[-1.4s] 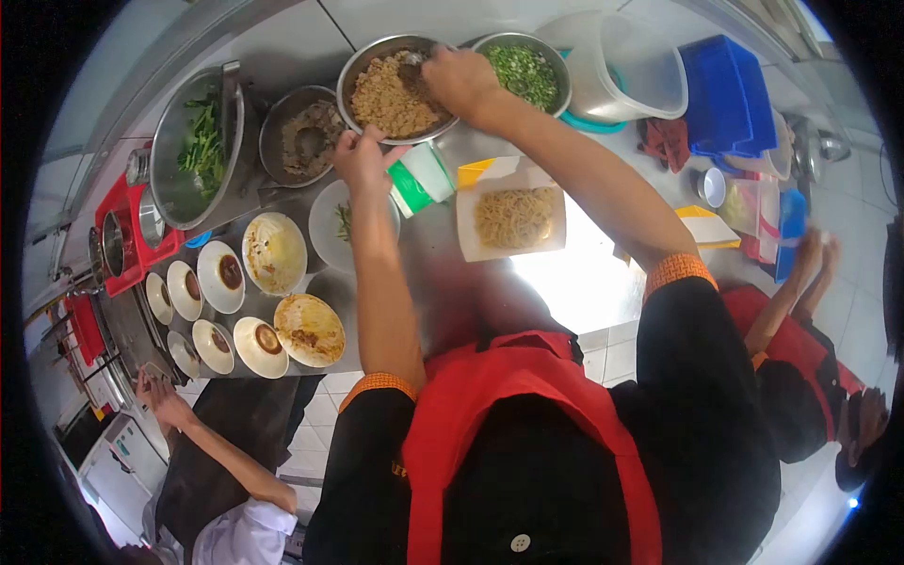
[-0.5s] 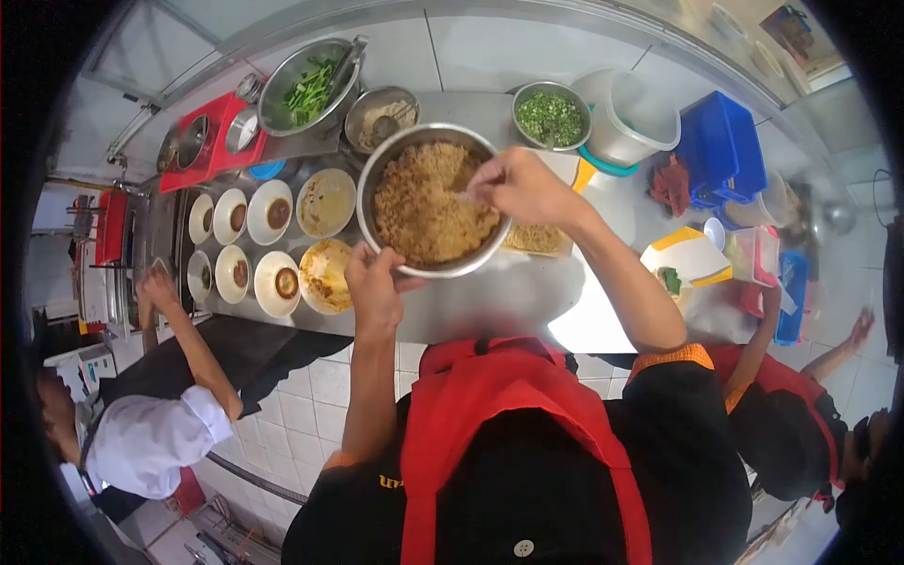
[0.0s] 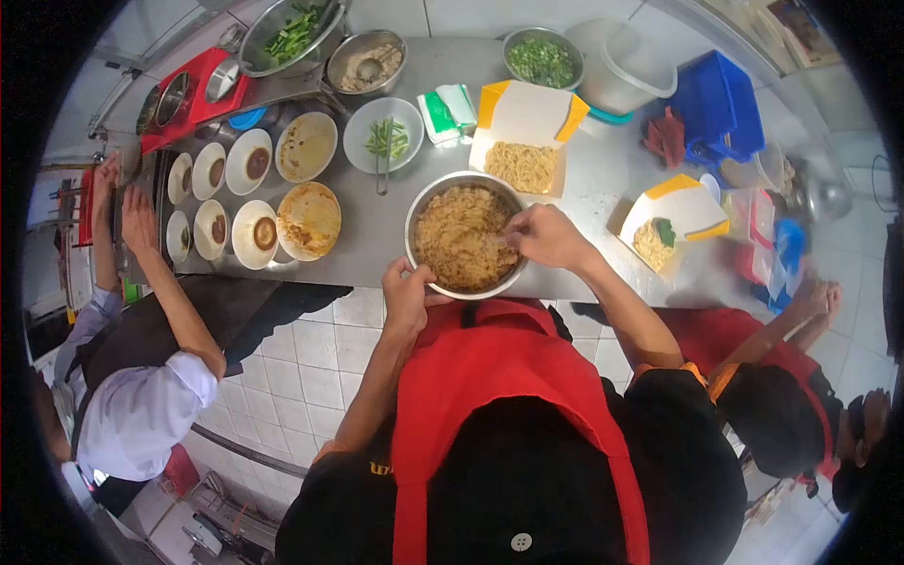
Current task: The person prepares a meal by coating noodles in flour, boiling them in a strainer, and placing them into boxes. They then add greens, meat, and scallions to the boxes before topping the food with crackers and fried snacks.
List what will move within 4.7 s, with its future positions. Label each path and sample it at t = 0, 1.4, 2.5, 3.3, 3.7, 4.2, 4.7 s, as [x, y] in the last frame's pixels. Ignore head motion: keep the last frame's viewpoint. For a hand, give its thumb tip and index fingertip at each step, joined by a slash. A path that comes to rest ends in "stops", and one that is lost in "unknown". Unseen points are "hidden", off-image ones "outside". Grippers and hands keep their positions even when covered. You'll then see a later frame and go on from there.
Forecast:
steel bowl of minced meat: [468, 236] [488, 252] [539, 256] [583, 250] [576, 244] stops
metal meat spoon: [497, 236] [529, 160] [550, 249] [582, 261] [568, 256] [562, 261] [571, 266]
left hand: [428, 268]/[427, 261] [450, 282]/[451, 271] [503, 269]/[503, 263] [557, 250]/[556, 245] [548, 236]/[541, 234] [554, 210]/[544, 197] [675, 217]/[668, 196]
right hand: [518, 233]/[512, 230] [560, 177]/[559, 175] [580, 276]/[578, 271] [622, 283]/[616, 278] [626, 287]/[618, 283] [617, 287]/[611, 283] [638, 298]/[630, 295]

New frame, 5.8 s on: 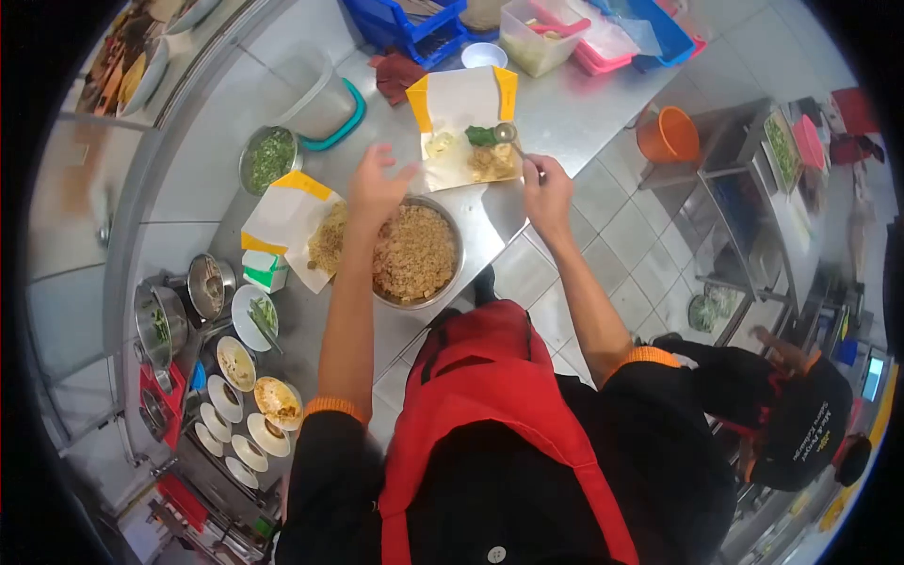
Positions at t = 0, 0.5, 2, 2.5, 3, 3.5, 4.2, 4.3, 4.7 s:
steel bowl of minced meat: [410, 251] [410, 251] [222, 227] stops
metal meat spoon: [511, 140] [230, 208] stops
metal scallion spoon: hidden hidden hidden hidden hidden [325, 232] [274, 157] [273, 159] [270, 164]
yellow-white box of noodles: [299, 232] [299, 232] [299, 232] [299, 232] [299, 232] [295, 242] [313, 247] stops
left hand: [415, 167]/[392, 151] [351, 272]/[353, 266] [227, 245]/[216, 238] [245, 249]/[240, 241] [240, 252]/[236, 250] [237, 253]/[231, 248] [271, 279]/[268, 278] [277, 283]/[271, 283] [268, 282]/[263, 282]
right hand: [524, 168]/[522, 164] [447, 237]/[448, 211] [270, 155]/[274, 154] [270, 167]/[276, 167] [227, 176]/[225, 181] [329, 242]/[333, 235] [274, 159]/[275, 155] [271, 180]/[274, 175] [268, 158]/[273, 163]

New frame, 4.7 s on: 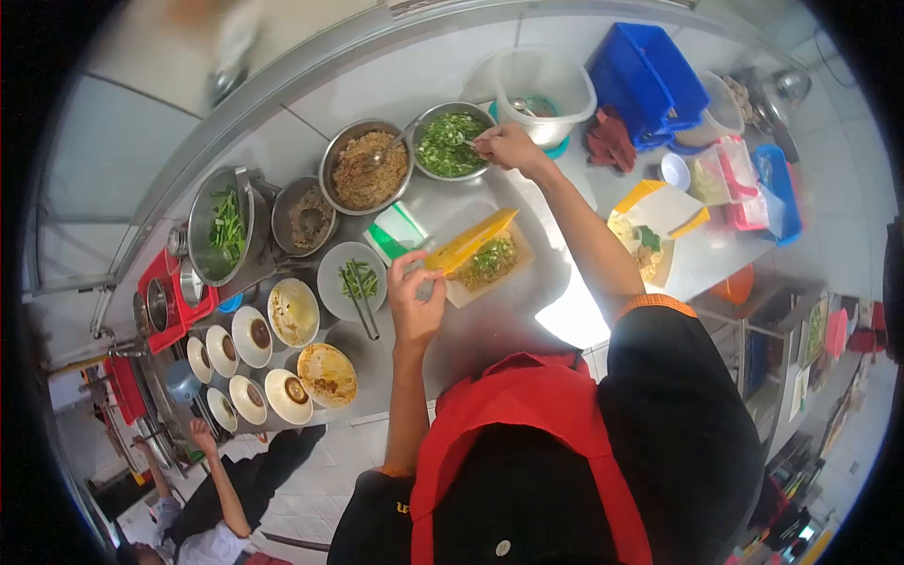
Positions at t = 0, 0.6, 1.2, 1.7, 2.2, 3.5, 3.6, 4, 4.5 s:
metal scallion spoon: [466, 143] [653, 250] [453, 140] [445, 136] stops
translucent tub of fried shallots: [540, 96] [540, 96] [540, 96] [528, 95] [565, 114] [608, 107] [614, 108] [642, 150] [632, 225]
metal shallot spoon: [524, 107] [524, 107] [524, 107] hidden hidden [580, 112] [578, 108] [619, 136] [682, 222]
yellow-white box of noodles: [480, 254] [509, 256] [502, 232] stops
left hand: [439, 275]/[436, 272] [484, 256]/[464, 227] [536, 237]/[514, 210] [516, 100]/[497, 101] [562, 133]/[549, 130] [597, 140]/[579, 142] [601, 140]/[582, 142] [629, 176]/[605, 177] [621, 242]/[600, 241]
right hand: [482, 142]/[481, 148] [672, 268]/[672, 263] [507, 153]/[506, 152] [521, 104]/[523, 100] [545, 102]/[547, 99] [605, 110]/[594, 117] [611, 109]/[599, 116] [664, 146]/[647, 149] [710, 233]/[705, 239]

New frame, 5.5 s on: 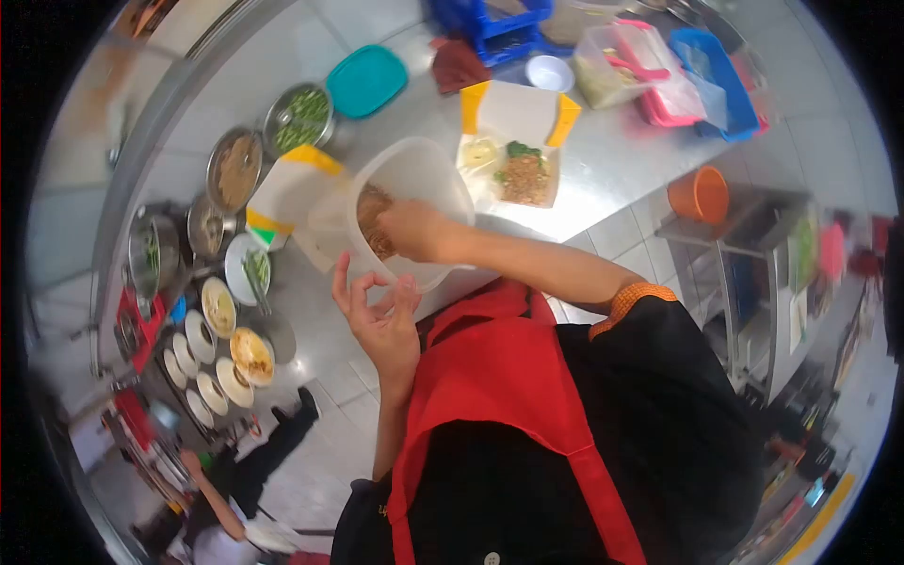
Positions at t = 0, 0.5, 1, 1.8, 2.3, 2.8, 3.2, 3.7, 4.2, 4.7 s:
translucent tub of fried shallots: [410, 212] [288, 270] [274, 324] [321, 79] [348, 55] stops
metal shallot spoon: [359, 215] [308, 265] [337, 195] [316, 109] [335, 34] [335, 34] [335, 34] [335, 34] hidden hidden
yellow-white box of noodles and greens: [513, 147] [513, 147] [513, 147] [513, 147] [513, 147] [513, 147] [513, 147] [513, 147] [514, 139] [534, 143]
clear plastic sheet: [479, 178] [479, 178] [479, 178] [479, 178] [473, 184] [480, 193] [508, 151] [517, 174] [500, 169] [500, 169]
left hand: [406, 275]/[388, 281] [300, 318]/[298, 326] [278, 367]/[282, 373] [271, 129]/[281, 121] [303, 67]/[306, 78] [446, 190]/[432, 180] [516, 173]/[512, 168] [536, 182]/[535, 169] [484, 193]/[482, 189] [488, 179]/[485, 166]
right hand: [406, 228]/[403, 227] [306, 258]/[306, 260] [333, 197]/[333, 201] [341, 37]/[362, 41] [475, 189]/[461, 157] [476, 193]/[474, 174] [552, 122]/[549, 118] [599, 166]/[613, 154] [534, 169]/[548, 146] [624, 125]/[619, 125]

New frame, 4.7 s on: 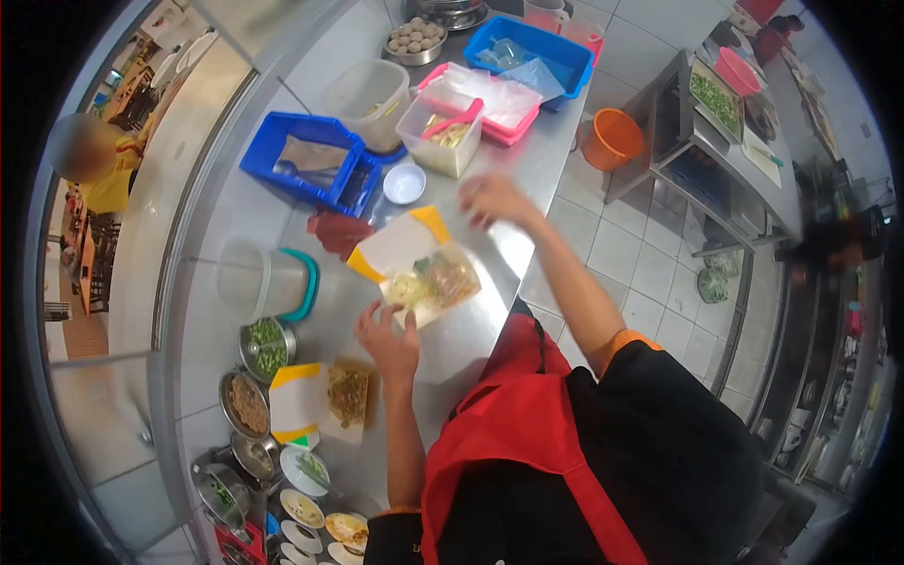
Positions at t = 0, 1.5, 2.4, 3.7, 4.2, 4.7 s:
clear plastic sheet: hidden [495, 55] [491, 64] [492, 81] stops
left hand: [410, 315]/[401, 307] [503, 63]/[483, 49] [484, 58]/[487, 62] [482, 73]/[483, 79] [490, 73]/[482, 81] [476, 65]/[480, 67]
right hand: [469, 189]/[469, 189] [497, 39]/[497, 47] [497, 61]/[502, 59] [494, 69]/[489, 67] [492, 66]/[490, 72] [493, 58]/[494, 60]

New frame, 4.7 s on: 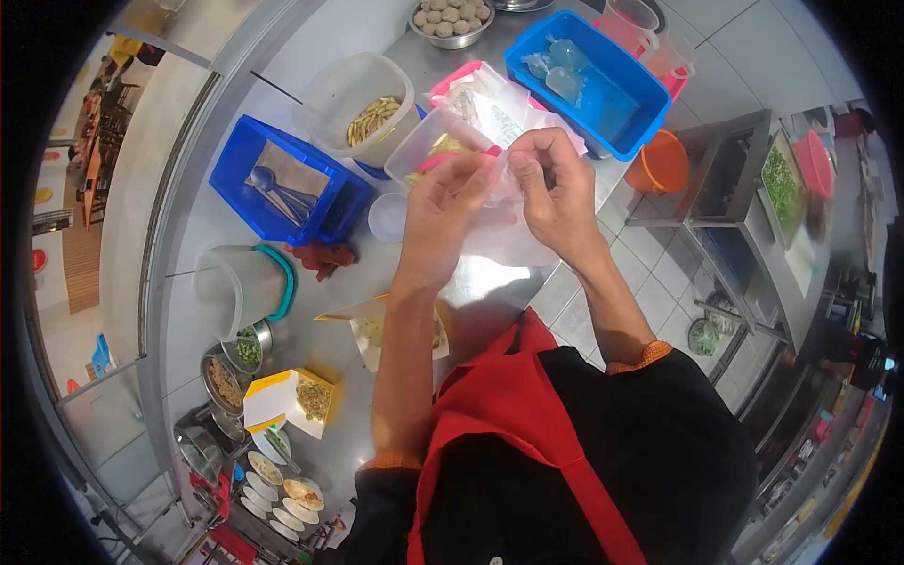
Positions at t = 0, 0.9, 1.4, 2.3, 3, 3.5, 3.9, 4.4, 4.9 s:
clear plastic sheet: [497, 205] [387, 210] [293, 421] [303, 436] [301, 411] [301, 415] [306, 406] [311, 396] [311, 396]
left hand: [484, 166]/[492, 162] [274, 210]/[285, 210] [196, 432]/[195, 425] [280, 462]/[280, 461] [279, 441]/[276, 443] [306, 400]/[287, 409] [308, 400]/[289, 401] [296, 398]/[294, 405] [295, 417]/[292, 426]
right hand: [518, 150]/[519, 149] [522, 52]/[519, 37] [278, 406]/[254, 399] [292, 420]/[290, 412] [300, 389]/[277, 378] [290, 402]/[264, 397] [314, 403]/[312, 395] [485, 91]/[488, 84] [566, 53]/[572, 52]

